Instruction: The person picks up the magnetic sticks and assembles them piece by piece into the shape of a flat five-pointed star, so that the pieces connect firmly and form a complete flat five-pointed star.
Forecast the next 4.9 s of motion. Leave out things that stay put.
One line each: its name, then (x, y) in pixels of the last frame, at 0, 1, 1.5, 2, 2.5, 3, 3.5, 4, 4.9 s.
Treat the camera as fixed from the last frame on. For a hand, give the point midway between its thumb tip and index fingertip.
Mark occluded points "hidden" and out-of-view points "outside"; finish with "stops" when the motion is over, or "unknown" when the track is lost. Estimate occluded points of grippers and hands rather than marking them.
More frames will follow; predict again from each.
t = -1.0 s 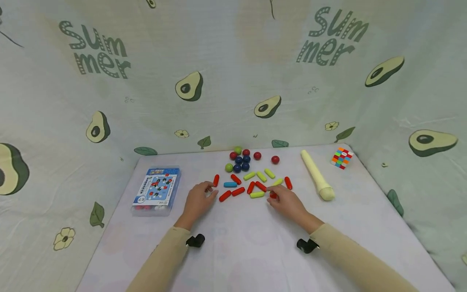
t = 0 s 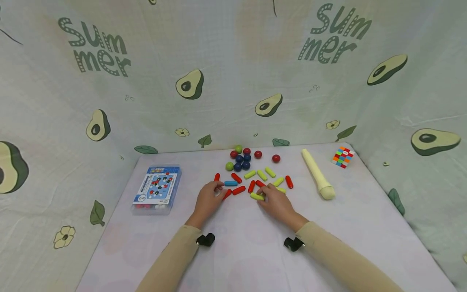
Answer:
lime green magnetic stick: (257, 196) (259, 200) (260, 202) stops
dark blue magnetic ball: (237, 167) (237, 167) (237, 166) (239, 168) (239, 169) (240, 175) (244, 190) (247, 197) (251, 197)
left hand: (226, 190) (233, 175) (237, 168) (241, 169) (240, 170) (242, 177) (247, 192) (250, 200) (254, 200)

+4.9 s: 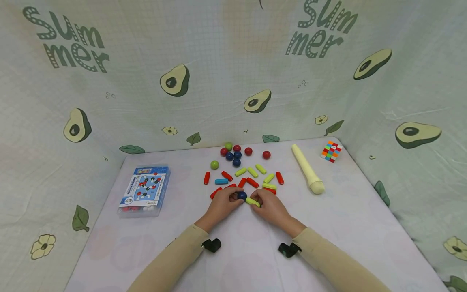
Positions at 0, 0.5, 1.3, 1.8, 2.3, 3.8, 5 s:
red magnetic stick: (231, 187) (231, 187) (229, 189) (229, 191) (230, 193) (232, 201) (236, 202)
red magnetic stick: (215, 193) hidden hidden hidden (213, 182) (218, 184) (218, 184)
left hand: (245, 198) (239, 195) (230, 190) (230, 193) (231, 195) (236, 204) (235, 203)

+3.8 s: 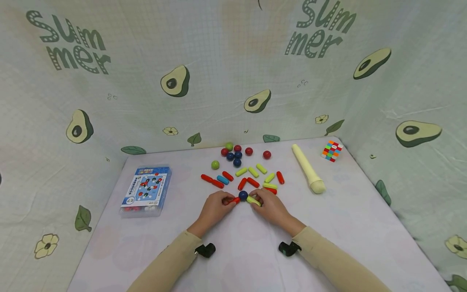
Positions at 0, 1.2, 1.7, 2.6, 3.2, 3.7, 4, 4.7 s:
green magnetic ball: (215, 165) (215, 165) (215, 165) (215, 164) (215, 165) (217, 178) (219, 190) (222, 207)
left hand: (236, 204) (236, 203) (221, 185) (214, 165) (217, 166) (219, 179) (222, 193) (224, 210)
right hand: (252, 203) (250, 201) (248, 198) (242, 198) stops

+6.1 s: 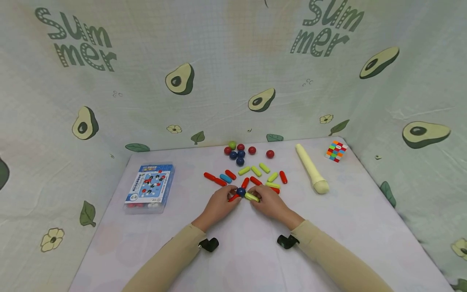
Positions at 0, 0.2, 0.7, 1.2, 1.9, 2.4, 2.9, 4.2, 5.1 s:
dark blue magnetic ball: (240, 161) (240, 161) (240, 161) (240, 161) (240, 161) (240, 161) (240, 161) (241, 162) (250, 178)
right hand: (251, 200) (250, 196) (246, 188) (244, 189) (247, 186) (250, 178) (247, 164) (241, 164) (251, 180)

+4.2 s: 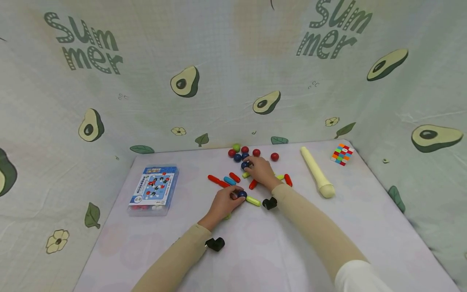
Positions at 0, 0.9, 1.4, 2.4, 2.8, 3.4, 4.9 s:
green magnetic ball: (228, 216) (228, 216) (227, 217) (228, 215) (228, 215) (226, 211) (231, 205)
dark blue magnetic ball: (245, 165) (255, 181) (262, 193) (265, 206) (265, 205) (264, 205) (261, 204)
left hand: (246, 196) (245, 196) (245, 197) (245, 196) (245, 196) (229, 214) (234, 209)
right hand: (245, 166) (255, 183) (262, 196) (266, 210) (266, 209) (265, 209) (277, 188)

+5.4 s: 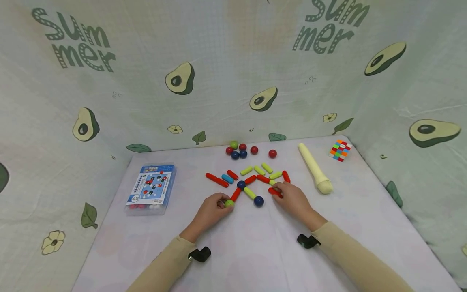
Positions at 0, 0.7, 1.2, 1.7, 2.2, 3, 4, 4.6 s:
red magnetic stick: (274, 191) (272, 205) (265, 210) (263, 213) stops
right hand: (275, 195) (272, 209) (266, 212) (265, 213) (274, 186) (276, 185) (246, 185) (252, 184)

